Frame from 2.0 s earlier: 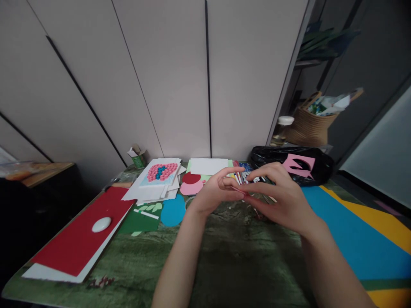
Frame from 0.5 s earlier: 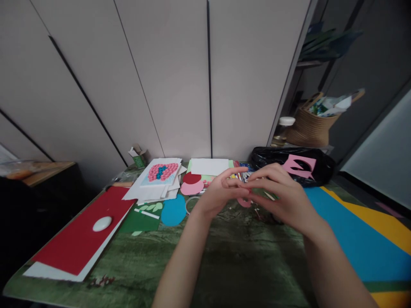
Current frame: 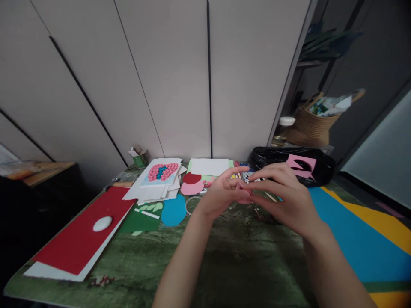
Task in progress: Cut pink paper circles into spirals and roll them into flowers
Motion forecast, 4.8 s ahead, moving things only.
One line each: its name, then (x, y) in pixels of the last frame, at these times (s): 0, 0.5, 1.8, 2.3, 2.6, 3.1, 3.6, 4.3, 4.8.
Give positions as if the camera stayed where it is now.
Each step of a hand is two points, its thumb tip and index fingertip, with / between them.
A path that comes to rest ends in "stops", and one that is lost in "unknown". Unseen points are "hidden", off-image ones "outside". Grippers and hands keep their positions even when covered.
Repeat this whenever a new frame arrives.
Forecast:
small pink paper flower: (245, 196) (246, 202) (248, 198) (249, 204) (247, 200) (252, 187) (244, 202) (242, 193) (250, 186)
left hand: (252, 195)/(249, 169) (249, 212)/(252, 178) (251, 203)/(251, 175) (249, 210)/(250, 177) (249, 201)/(247, 175) (248, 187)/(244, 168) (245, 210)/(247, 182) (248, 193)/(247, 170) (249, 185)/(244, 167)
right hand: (250, 192)/(246, 188) (247, 204)/(238, 201) (249, 200)/(239, 192) (248, 207)/(238, 200) (249, 200)/(240, 194) (246, 188)/(242, 180) (244, 203)/(237, 200) (245, 196)/(238, 187) (251, 186)/(243, 179)

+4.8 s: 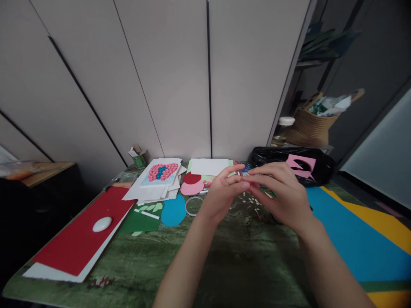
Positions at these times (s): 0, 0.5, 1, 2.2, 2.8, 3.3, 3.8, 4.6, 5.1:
small pink paper flower: (250, 186) (247, 193) (247, 198) (255, 186) (249, 199) (254, 190) (247, 198) (245, 185) (245, 193)
left hand: (250, 185)/(245, 167) (249, 195)/(246, 172) (249, 195)/(245, 170) (251, 186)/(245, 168) (250, 204)/(248, 173) (254, 192)/(248, 169) (247, 200)/(246, 175) (245, 184)/(242, 167) (245, 190)/(245, 171)
right hand: (252, 186)/(244, 179) (248, 193)/(238, 185) (247, 194)/(241, 188) (252, 188)/(244, 179) (249, 202)/(239, 198) (256, 192)/(245, 182) (250, 199)/(240, 193) (248, 186)/(241, 178) (249, 193)/(241, 187)

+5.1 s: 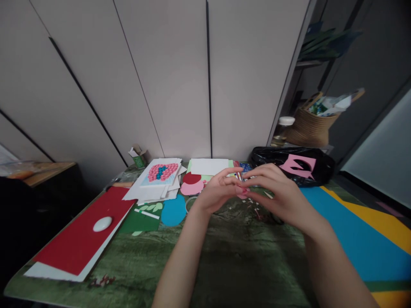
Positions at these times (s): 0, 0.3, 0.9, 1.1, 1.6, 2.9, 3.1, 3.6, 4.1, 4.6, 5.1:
small pink paper flower: (243, 193) (244, 203) (248, 186) (245, 192) (240, 190) (235, 187) (237, 188) (239, 188) stops
left hand: (244, 190)/(244, 171) (245, 206)/(249, 178) (248, 187)/(243, 169) (246, 192)/(244, 171) (243, 193)/(240, 169) (238, 192)/(231, 170) (237, 191)/(232, 170) (240, 191)/(233, 174) (240, 192)/(236, 175) (238, 191)/(239, 176) (240, 191)/(242, 177)
right hand: (248, 193)/(240, 187) (246, 206)/(236, 199) (248, 188)/(243, 181) (249, 195)/(241, 187) (249, 190)/(243, 177) (241, 189)/(242, 187) (242, 189)/(241, 186) (245, 190)/(242, 186) (246, 189)/(244, 187) stops

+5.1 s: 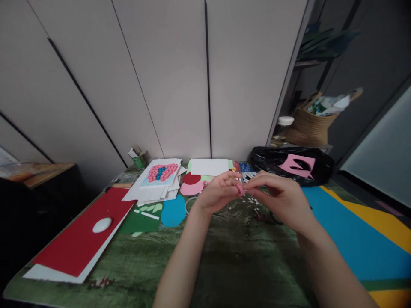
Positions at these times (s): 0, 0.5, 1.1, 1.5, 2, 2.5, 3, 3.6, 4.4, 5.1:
small pink paper flower: (241, 189) (244, 190) (241, 193) (240, 189) (246, 189) (246, 190) (247, 202) (247, 204) (243, 193) (251, 194)
left hand: (240, 191)/(241, 177) (246, 196)/(243, 179) (242, 197)/(234, 180) (240, 190)/(234, 174) (244, 189)/(243, 176) (245, 192)/(243, 177) (245, 208)/(247, 188) (245, 210)/(246, 188) (245, 201)/(241, 179) (254, 200)/(245, 177)
right hand: (248, 189)/(244, 190) (251, 189)/(247, 186) (244, 192)/(243, 184) (246, 190)/(245, 184) (259, 190)/(251, 186) (255, 188)/(256, 196) (251, 195)/(255, 206) (247, 184)/(249, 192) (252, 176)/(250, 176) (256, 198)/(254, 192)

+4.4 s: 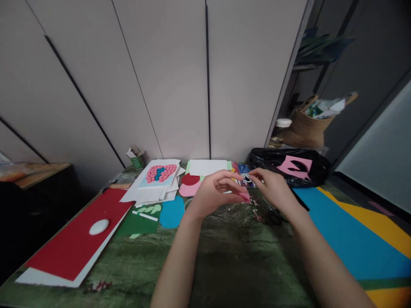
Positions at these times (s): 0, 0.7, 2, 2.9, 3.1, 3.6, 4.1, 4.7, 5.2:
small pink paper flower: (244, 195) (252, 196) (249, 196) (249, 197) (251, 197) (252, 193) (254, 190) (254, 194) (254, 194)
left hand: (246, 203)/(242, 181) (255, 202)/(247, 179) (252, 202)/(247, 180) (252, 200)/(248, 180) (253, 200)/(250, 179) (252, 194)/(256, 178) (248, 193)/(255, 170) (247, 195)/(250, 172) (242, 184)/(247, 170)
right hand: (252, 178)/(250, 178) (258, 200)/(255, 195) (253, 198)/(253, 199) (253, 197)/(252, 198) (255, 197)/(253, 196) (257, 194)/(255, 189) (261, 191)/(261, 190) (260, 196)/(258, 194) (258, 196)/(258, 198)

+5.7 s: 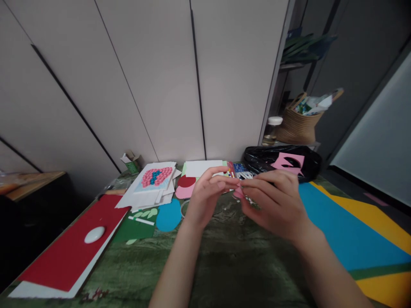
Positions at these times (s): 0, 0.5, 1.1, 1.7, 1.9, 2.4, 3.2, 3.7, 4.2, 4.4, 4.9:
left hand: (226, 184)/(228, 169) (229, 185)/(231, 170) (234, 183)/(228, 180) (232, 182)/(233, 185) (234, 181)/(233, 185) (234, 184)/(233, 188) (232, 187)/(232, 190) (231, 186)/(231, 188) (231, 185)/(230, 188) (231, 185)/(230, 188) (234, 186)/(232, 190)

